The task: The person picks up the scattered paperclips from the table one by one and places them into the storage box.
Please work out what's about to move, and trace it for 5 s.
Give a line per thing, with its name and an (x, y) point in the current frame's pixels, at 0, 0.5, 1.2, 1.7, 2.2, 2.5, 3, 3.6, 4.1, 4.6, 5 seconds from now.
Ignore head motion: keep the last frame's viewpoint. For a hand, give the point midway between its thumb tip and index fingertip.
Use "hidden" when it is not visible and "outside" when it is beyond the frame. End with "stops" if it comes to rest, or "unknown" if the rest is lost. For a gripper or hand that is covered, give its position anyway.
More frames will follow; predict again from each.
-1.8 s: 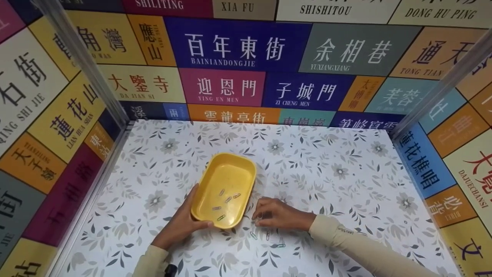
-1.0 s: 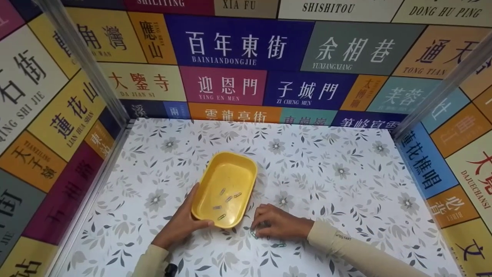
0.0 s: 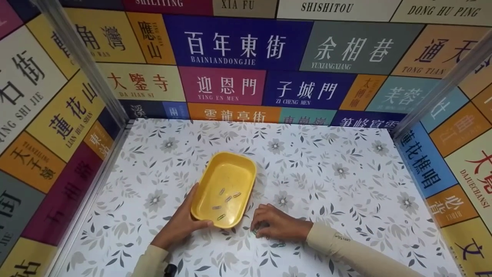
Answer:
green paperclip: (253, 233) (253, 233) (255, 225) (254, 220) (250, 219) (247, 217) (244, 213) (239, 206) (235, 204) (231, 199) (229, 194)
right hand: (258, 230) (261, 229) (263, 220) (263, 217) (259, 213) (256, 212) (253, 207) (248, 201) (242, 199) (240, 194) (236, 189)

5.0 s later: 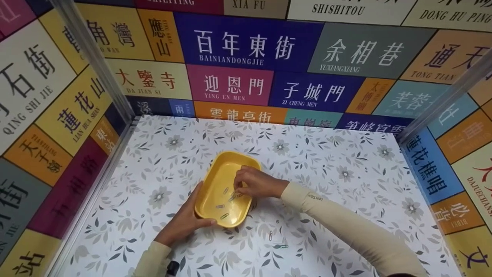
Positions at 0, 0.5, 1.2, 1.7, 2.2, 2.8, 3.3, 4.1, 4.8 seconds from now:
right hand: (241, 188) (241, 184) (244, 182) (249, 186) (255, 193) (267, 203) (277, 206) (280, 212) (275, 227)

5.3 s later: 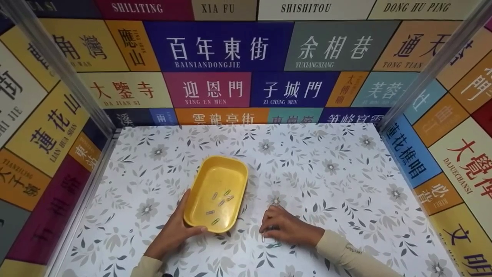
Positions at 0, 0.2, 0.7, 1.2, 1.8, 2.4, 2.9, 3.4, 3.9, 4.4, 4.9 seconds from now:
red paperclip: (263, 237) (263, 237) (260, 237) (259, 237) (258, 233) (258, 231) (256, 225) (254, 218) (249, 210) (246, 206) (240, 203)
right hand: (266, 231) (267, 231) (266, 232) (267, 233) (267, 230) (266, 228) (264, 221) (263, 214) (258, 207) (254, 203) (249, 200)

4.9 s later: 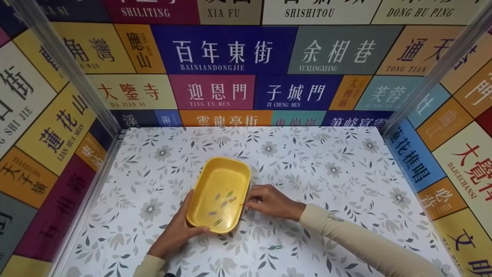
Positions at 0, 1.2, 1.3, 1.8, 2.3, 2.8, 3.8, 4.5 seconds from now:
red paperclip: (243, 204) (234, 196) (233, 196) (231, 193) (227, 196) (222, 196) stops
right hand: (251, 201) (242, 192) (242, 191) (239, 189) (235, 191) (230, 192) (231, 192) (244, 199)

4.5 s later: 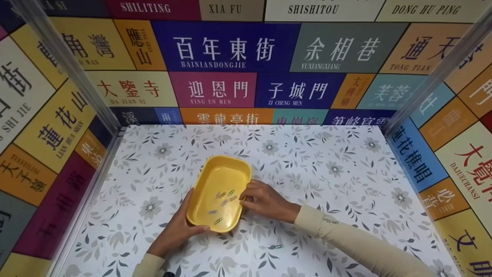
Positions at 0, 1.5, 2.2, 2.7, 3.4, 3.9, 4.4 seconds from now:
right hand: (245, 199) (271, 219) (276, 228) (281, 235) (283, 242) stops

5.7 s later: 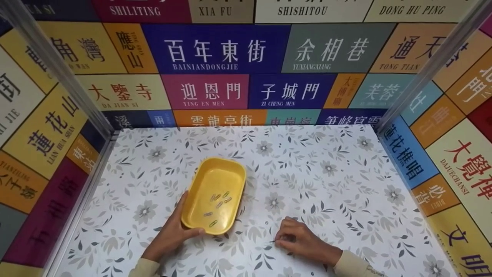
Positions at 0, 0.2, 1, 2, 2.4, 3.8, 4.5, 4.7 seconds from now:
dark green paperclip: (272, 242) (271, 241) (265, 228) (254, 215) (252, 210) (234, 201) (224, 199) (223, 198)
right hand: (280, 238) (279, 237) (272, 224) (263, 210) (260, 206) (242, 197) (232, 193) (231, 193)

